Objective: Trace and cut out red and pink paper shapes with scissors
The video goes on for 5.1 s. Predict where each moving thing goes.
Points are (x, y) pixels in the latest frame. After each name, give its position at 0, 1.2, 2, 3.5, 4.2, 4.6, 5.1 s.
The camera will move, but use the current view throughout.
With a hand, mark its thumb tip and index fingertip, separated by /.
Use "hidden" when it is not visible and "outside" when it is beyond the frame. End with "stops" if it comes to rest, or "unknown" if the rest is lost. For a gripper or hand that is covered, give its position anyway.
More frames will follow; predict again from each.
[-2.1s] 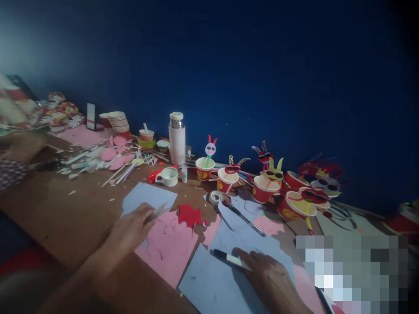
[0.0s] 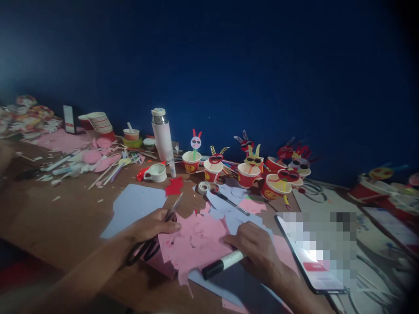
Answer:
black-handled scissors: (164, 222) (204, 267) stops
white marker with black cap: (224, 263) (240, 244) (249, 234) (241, 241) (246, 225) (212, 200) (202, 194)
ragged pink paper piece: (195, 243) (216, 229) (208, 232) stops
left hand: (182, 227)/(173, 227) (196, 263)/(210, 259) (192, 265)/(209, 258) (195, 266)/(208, 261) (195, 268)/(208, 261) (198, 270)/(209, 260) (201, 270)/(208, 263)
right hand: (237, 243)/(223, 242) (246, 250)/(245, 248) (251, 241)/(249, 247) (249, 248)/(248, 249) (250, 235)/(250, 240) (215, 210)/(214, 218) (208, 203)/(202, 202)

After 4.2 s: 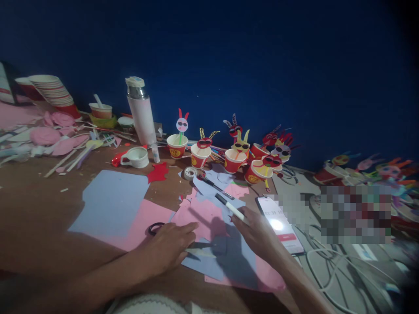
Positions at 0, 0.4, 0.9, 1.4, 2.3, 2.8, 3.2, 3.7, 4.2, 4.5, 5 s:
black-handled scissors: (187, 250) (187, 250) (187, 250) (187, 250) (173, 250) (172, 250) (159, 224) (146, 196) (156, 206) stops
white marker with black cap: (231, 208) (199, 186) (188, 180) (226, 220) (215, 242) (215, 247) (222, 226) (207, 217) (202, 225) (205, 219) (206, 215)
left hand: (181, 251)/(194, 243) (184, 253)/(195, 242) (187, 253)/(193, 245) (185, 252)/(193, 245) (163, 254)/(179, 250) (160, 256)/(181, 248) unknown
right hand: (234, 217)/(234, 221) (202, 196)/(200, 203) (194, 189)/(188, 188) (227, 228)/(228, 240) (225, 243)/(219, 233) (226, 243)/(219, 243) (225, 234)/(225, 231) (212, 224)/(212, 225) (209, 230)/(207, 230) (213, 226)/(210, 228) (216, 224)/(211, 220)

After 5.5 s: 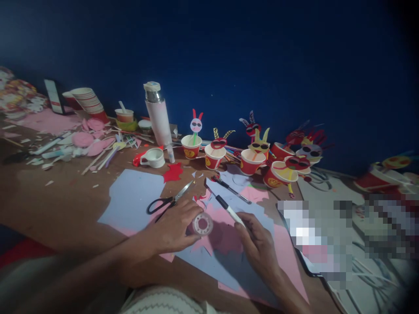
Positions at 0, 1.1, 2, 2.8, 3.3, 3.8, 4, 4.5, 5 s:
white marker with black cap: (230, 211) (227, 212) (232, 211) (232, 212) (230, 212) (215, 222) (206, 235) (236, 248) (246, 233)
left hand: (199, 233)/(206, 217) (189, 227)/(194, 203) (196, 239)/(198, 214) (199, 236)/(198, 213) (198, 239)/(198, 212) (190, 223)/(196, 213) (199, 240)/(204, 226) (208, 257)/(209, 268) (188, 275)/(181, 297)
right hand: (239, 223)/(235, 218) (236, 224)/(232, 219) (238, 219)/(235, 216) (237, 219)/(236, 217) (236, 220)/(233, 217) (226, 232)/(218, 227) (219, 245)/(212, 238) (223, 254)/(216, 250) unknown

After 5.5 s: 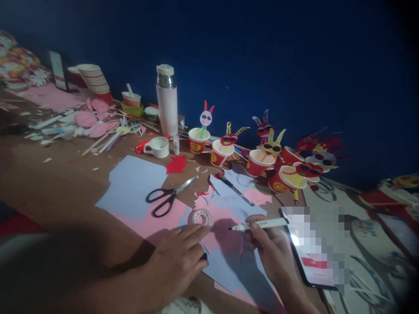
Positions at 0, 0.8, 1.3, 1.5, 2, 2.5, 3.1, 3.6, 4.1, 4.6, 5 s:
white marker with black cap: (259, 224) (255, 209) (255, 250) (256, 264) (249, 277) (239, 271) (192, 167) (190, 173) stops
black ballpoint pen: (234, 189) (234, 189) (234, 189) (234, 189) (234, 189) (234, 189) (232, 187) (235, 187) (227, 222) (312, 227) (288, 228)
left hand: (205, 258)/(202, 258) (205, 246)/(199, 246) (204, 259)/(207, 249) (206, 264)/(208, 257) (212, 278)/(212, 272) (213, 271)/(211, 281) (180, 173)/(177, 179) (187, 181)/(185, 178) (206, 222)/(210, 223) (178, 204)/(184, 202) (180, 185)/(191, 176)
right hand: (251, 221)/(248, 223) (242, 204)/(241, 206) (250, 244)/(243, 248) (247, 257)/(243, 261) (233, 271)/(230, 273) (227, 264)/(224, 271) (247, 200)/(244, 198) (249, 198)/(246, 198) (240, 230)/(236, 221) (312, 222)/(299, 225) (284, 222)/(275, 225)

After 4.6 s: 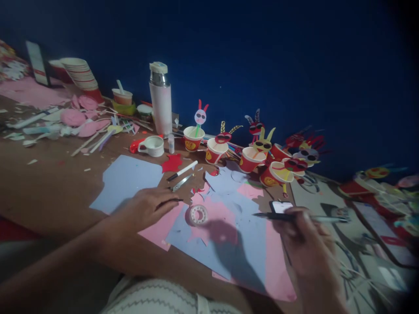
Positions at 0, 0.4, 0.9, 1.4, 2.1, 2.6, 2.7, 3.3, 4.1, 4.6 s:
small white tape roll: (198, 215) (198, 215) (198, 215) (201, 217) (205, 221) (206, 221) (205, 222) (205, 222) (202, 218) (201, 217)
black ballpoint pen: (300, 218) (279, 220) (260, 214) (238, 198) (208, 188) (192, 191) (192, 191) (201, 187) (224, 200) (231, 216)
left hand: (178, 202)/(183, 200) (178, 184)/(188, 175) (183, 192)/(179, 176) (205, 266)/(209, 231) (203, 250)/(203, 230) (204, 255)/(203, 233) (204, 255)/(202, 233) (205, 257)/(201, 233) (204, 256)/(203, 235) (202, 256)/(203, 238)
right hand: (300, 213)/(289, 216) (276, 215)/(268, 217) (254, 210)/(246, 213) (227, 196)/(223, 200) (196, 188)/(199, 199) (185, 193)/(193, 198) (186, 194)/(193, 197) (192, 188)/(196, 196) (214, 197)/(213, 207) (222, 213)/(216, 213)

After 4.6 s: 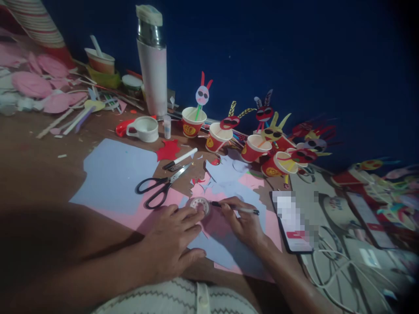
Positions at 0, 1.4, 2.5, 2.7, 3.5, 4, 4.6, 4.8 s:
black ballpoint pen: (233, 208) (218, 248) (238, 215) (233, 203) (199, 194) (218, 203) (212, 208) (212, 208)
left hand: (205, 253)/(205, 231) (194, 243)/(196, 239) (199, 240)/(194, 241) (198, 239)/(192, 241) (197, 242)/(190, 242) (198, 241)/(195, 239) (193, 236)/(195, 239) (191, 216)/(201, 218)
right hand: (225, 206)/(219, 206) (207, 240)/(202, 239) (226, 212)/(221, 212) (222, 202)/(217, 204) (191, 196)/(198, 212) (211, 205)/(203, 193) (204, 218)/(198, 205) (204, 220)/(199, 205)

